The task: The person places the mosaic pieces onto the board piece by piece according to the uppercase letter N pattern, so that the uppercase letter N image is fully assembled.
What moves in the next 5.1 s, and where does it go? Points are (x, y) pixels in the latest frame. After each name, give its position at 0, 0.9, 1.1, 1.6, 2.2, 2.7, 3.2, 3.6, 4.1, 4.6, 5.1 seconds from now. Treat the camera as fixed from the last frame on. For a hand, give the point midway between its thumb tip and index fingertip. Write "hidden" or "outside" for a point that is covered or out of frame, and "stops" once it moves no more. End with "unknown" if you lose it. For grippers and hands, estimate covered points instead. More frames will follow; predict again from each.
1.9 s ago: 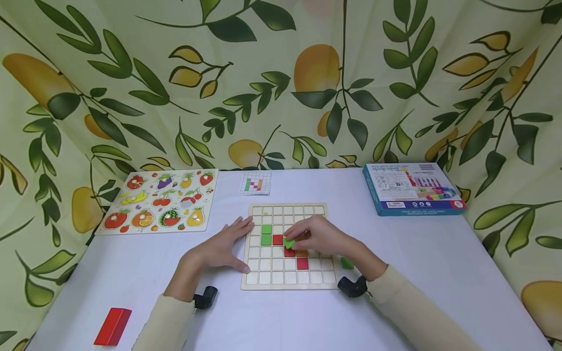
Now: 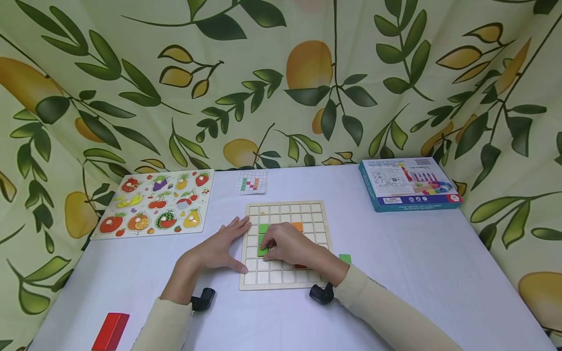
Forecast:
green square mosaic tile: (345, 259) (345, 259) (345, 259) (345, 259) (345, 259) (345, 259) (345, 259) (345, 260) (345, 259) (343, 257) (320, 252)
right hand: (264, 259) (264, 260) (264, 259) (285, 246) (334, 246) (347, 260) (344, 263) (345, 265) (346, 264) (344, 263) (323, 261)

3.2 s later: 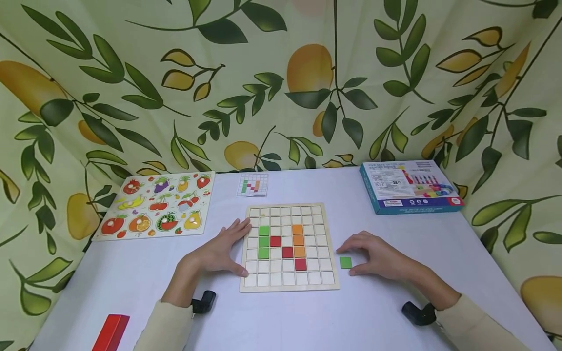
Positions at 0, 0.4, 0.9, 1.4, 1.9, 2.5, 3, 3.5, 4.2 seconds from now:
green square mosaic tile: (346, 262) (345, 262) (346, 261) (343, 259) (320, 254) (282, 257) (267, 264) (263, 266) (262, 267)
right hand: (345, 266) (346, 267) (347, 266) (345, 265) (324, 263) (284, 266) (268, 271) (265, 274) (265, 276)

